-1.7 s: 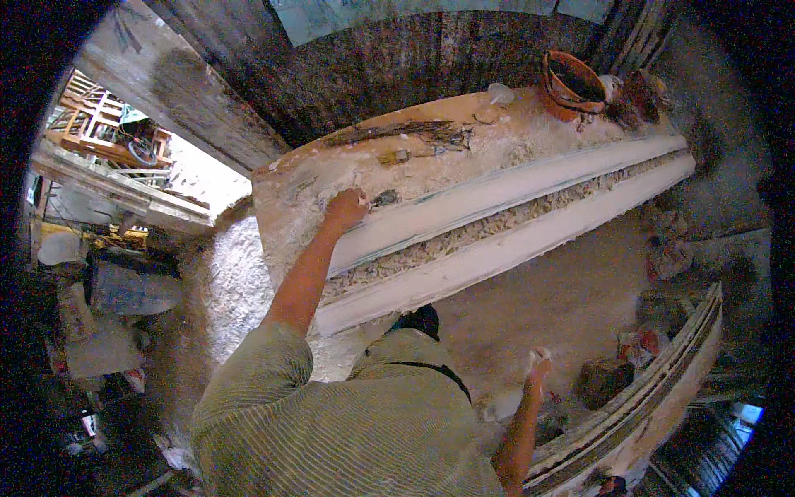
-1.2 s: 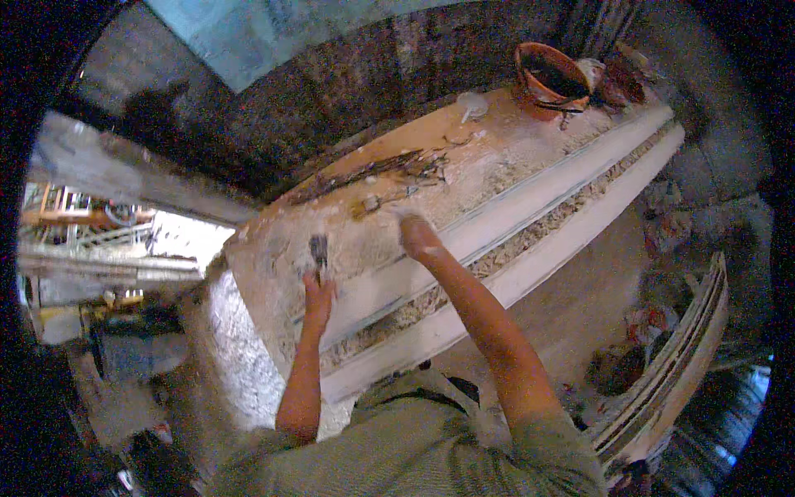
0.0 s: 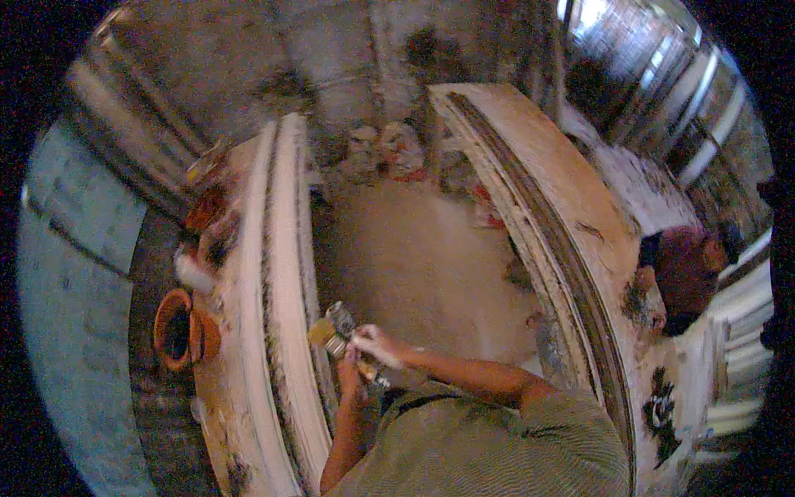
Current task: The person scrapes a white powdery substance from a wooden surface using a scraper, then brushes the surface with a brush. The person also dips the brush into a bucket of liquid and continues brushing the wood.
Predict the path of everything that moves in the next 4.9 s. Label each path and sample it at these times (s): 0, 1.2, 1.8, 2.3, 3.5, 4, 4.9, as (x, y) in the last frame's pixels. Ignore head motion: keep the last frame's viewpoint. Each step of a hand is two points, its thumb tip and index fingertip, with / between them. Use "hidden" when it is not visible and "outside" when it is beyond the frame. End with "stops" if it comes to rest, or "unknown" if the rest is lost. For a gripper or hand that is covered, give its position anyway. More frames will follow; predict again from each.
plaster-covered metal scraper: (348, 331) (481, 154) (462, 119) (430, 97) (444, 90) (462, 95) (479, 118)
paintbrush with yellow bristles: (342, 349) (396, 142) (408, 122) (424, 101) (530, 184) (523, 192) (510, 168)
left hand: (347, 350)/(359, 354) (401, 131)/(407, 137) (410, 115)/(412, 120) (423, 96)/(428, 103) (446, 86)/(450, 84) (453, 94)/(460, 94) (470, 113)/(478, 113)
right hand: (350, 342)/(352, 337) (478, 167)/(486, 169) (459, 122)/(465, 128) (427, 103)/(436, 96) (530, 195)/(535, 203) (534, 205)/(533, 217) (523, 177)/(520, 187)

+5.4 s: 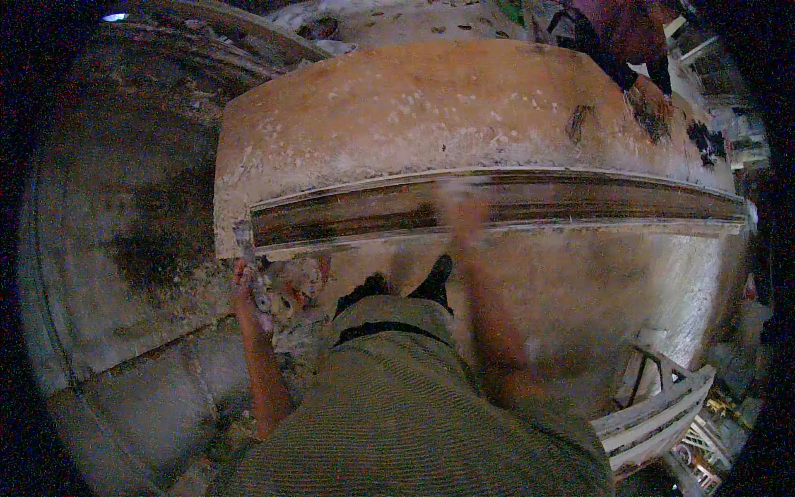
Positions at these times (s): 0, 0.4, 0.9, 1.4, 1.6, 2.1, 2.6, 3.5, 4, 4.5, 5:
plaster-covered metal scraper: (248, 257) (218, 264) (190, 254) (202, 239) (199, 238) (247, 209) (315, 192) (195, 233) (192, 214) (206, 204) (232, 204)
paintbrush with yellow bristles: (450, 189) (527, 171) (285, 187) (289, 193) (382, 184) (415, 216) (457, 239) (393, 207) (246, 231) (220, 231) (550, 212)
left hand: (250, 269)/(248, 257) (220, 277)/(214, 266) (191, 266)/(191, 255) (203, 255)/(198, 242) (200, 252)/(196, 240) (240, 219)/(244, 207) (305, 204)/(308, 191) (193, 243)/(192, 237) (187, 227)/(188, 219) (202, 220)/(204, 213) (224, 218)/(227, 210)
right hand: (450, 176)/(462, 179) (504, 159)/(517, 163) (309, 187)/(330, 181) (310, 193)/(334, 185) (362, 183)/(390, 181) (432, 220)/(433, 217) (483, 256)/(481, 253) (384, 204)/(393, 198) (253, 231)/(261, 220) (232, 234)/(233, 223) (506, 235)/(513, 219)

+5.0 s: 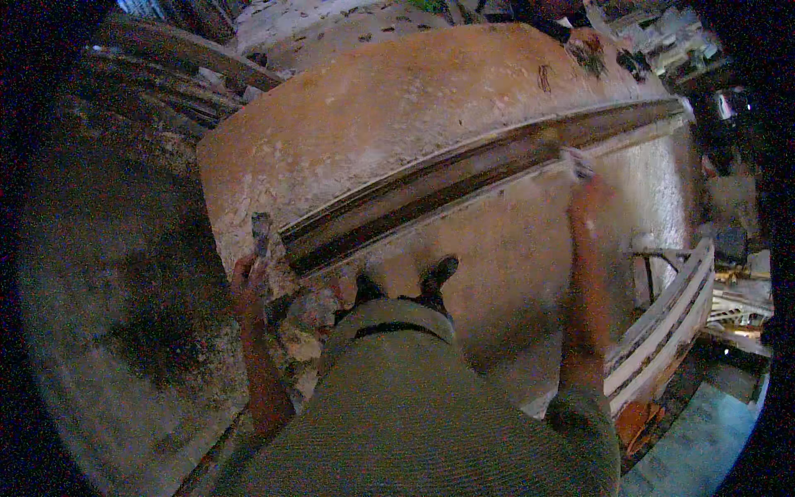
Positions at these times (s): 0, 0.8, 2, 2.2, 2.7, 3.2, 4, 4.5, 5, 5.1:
plaster-covered metal scraper: (261, 250) (460, 184) (438, 138) (315, 204) (229, 262) (248, 230) (475, 124) (543, 104) (565, 85) (568, 86)
paintbrush with yellow bristles: (570, 154) (593, 206) (590, 152) (617, 130) (332, 218) (294, 212) (615, 99) (644, 101) (663, 128) (661, 122)
left hand: (257, 268)/(256, 259) (455, 193)/(452, 179) (438, 155)/(430, 151) (311, 212)/(304, 210) (227, 269)/(228, 267) (242, 242)/(238, 239) (467, 131)/(463, 131) (541, 105)/(536, 105) (566, 88)/(561, 89) (569, 87)/(564, 89)
right hand: (544, 183)/(544, 169) (606, 210)/(606, 211) (568, 175)/(560, 174) (603, 154)/(601, 154) (345, 221)/(338, 209) (315, 209)/(321, 195) (598, 105)/(600, 103) (625, 102)/(623, 99) (650, 131)/(648, 127) (651, 126)/(650, 121)

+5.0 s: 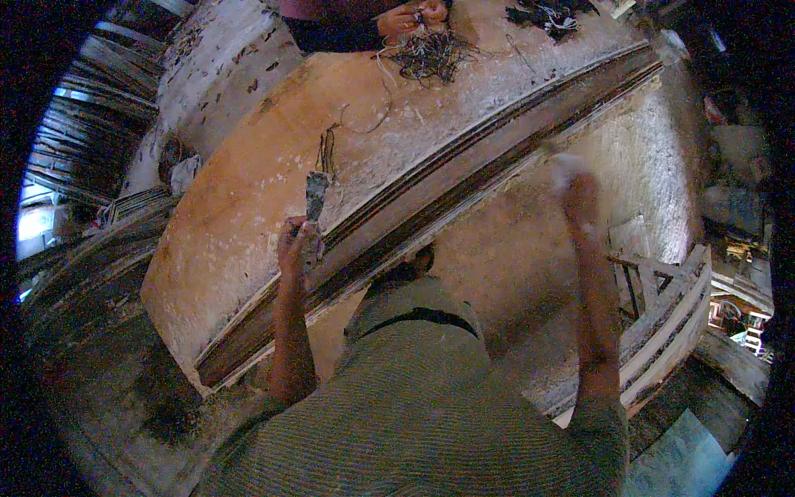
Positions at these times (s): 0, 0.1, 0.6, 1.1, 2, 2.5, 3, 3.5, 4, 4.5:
plaster-covered metal scraper: (313, 212) (317, 211) (317, 211) (332, 216) (367, 223) (390, 187) (488, 126) (580, 55) (479, 203) (401, 297)
paintbrush with yellow bristles: (559, 159) (555, 147) (613, 145) (509, 128) (472, 138) (595, 75) (634, 150) (571, 140) (631, 66) (447, 152)
left hand: (309, 224)/(309, 224) (312, 220)/(312, 221) (310, 222)/(312, 222) (328, 229)/(330, 229) (364, 235)/(364, 234) (391, 210)/(381, 200) (482, 138)/(475, 133) (577, 64)/(569, 61) (480, 221)/(474, 226) (391, 296)/(400, 295)
right hand: (525, 180)/(523, 169) (529, 168)/(526, 157) (559, 148)/(558, 143) (487, 113)/(487, 110) (500, 150)/(493, 137) (603, 82)/(601, 75) (640, 154)/(641, 149) (574, 162)/(570, 143) (612, 76)/(612, 63) (473, 153)/(468, 140)

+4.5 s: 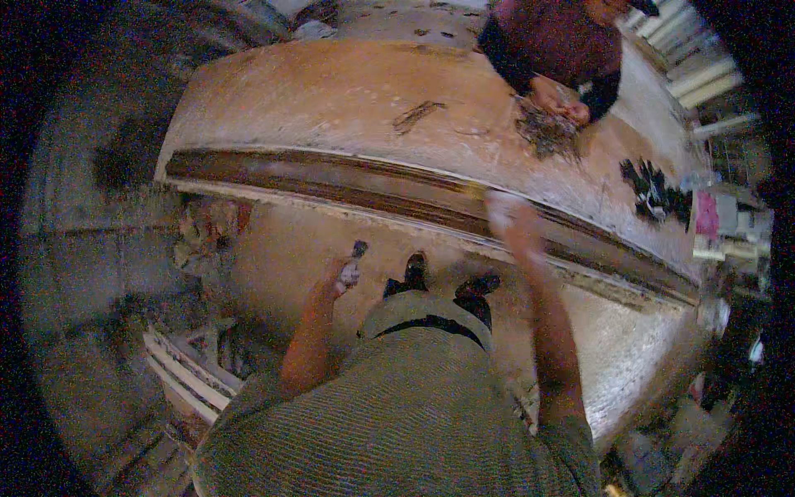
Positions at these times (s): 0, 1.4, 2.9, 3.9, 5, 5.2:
plaster-covered metal scraper: (354, 261) (375, 257) (543, 247) (574, 269) (632, 276) (619, 268)
paintbrush with yellow bristles: (488, 196) (462, 236) (642, 310) (648, 273) (687, 274) (635, 245)
left hand: (349, 252)/(355, 259) (364, 273)/(363, 258) (527, 251)/(527, 241) (565, 273)/(562, 268) (630, 289)/(624, 285) (620, 279)/(614, 271)
right hand: (504, 214)/(509, 204) (538, 263)/(542, 256) (645, 319)/(646, 316) (655, 284)/(654, 280) (690, 279)/(689, 275) (637, 250)/(631, 245)

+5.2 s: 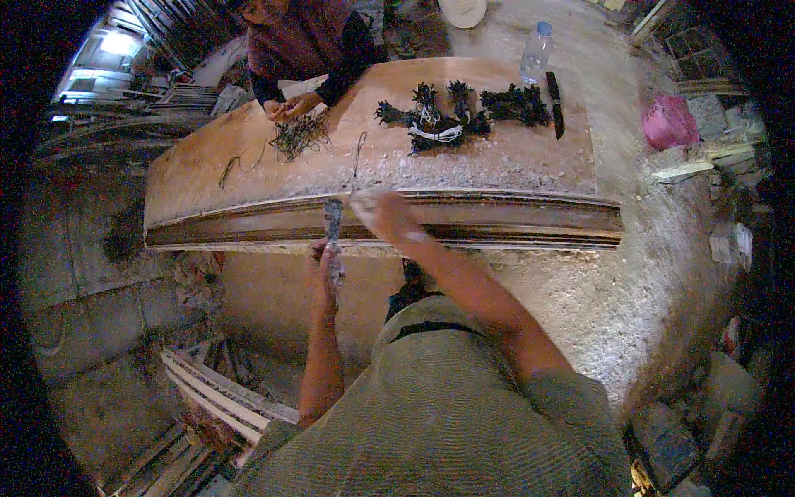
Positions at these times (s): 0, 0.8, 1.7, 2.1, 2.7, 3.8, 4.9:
plaster-covered metal scraper: (333, 234) (344, 218) (346, 210) (362, 220) (359, 219) (579, 207) (563, 243)
paintbrush with yellow bristles: (360, 200) (384, 200) (593, 208) (513, 208) (391, 210) (605, 389) (590, 225)
left hand: (330, 245)/(329, 239) (338, 234)/(339, 229) (337, 226)/(339, 220) (354, 236)/(355, 232) (355, 233)/(355, 226) (565, 207)/(562, 201) (552, 246)/(551, 239)
right hand: (358, 205)/(356, 202) (394, 217)/(389, 210) (591, 204)/(606, 202) (529, 215)/(536, 208) (403, 200)/(412, 198) (613, 398)/(609, 397) (597, 242)/(601, 238)

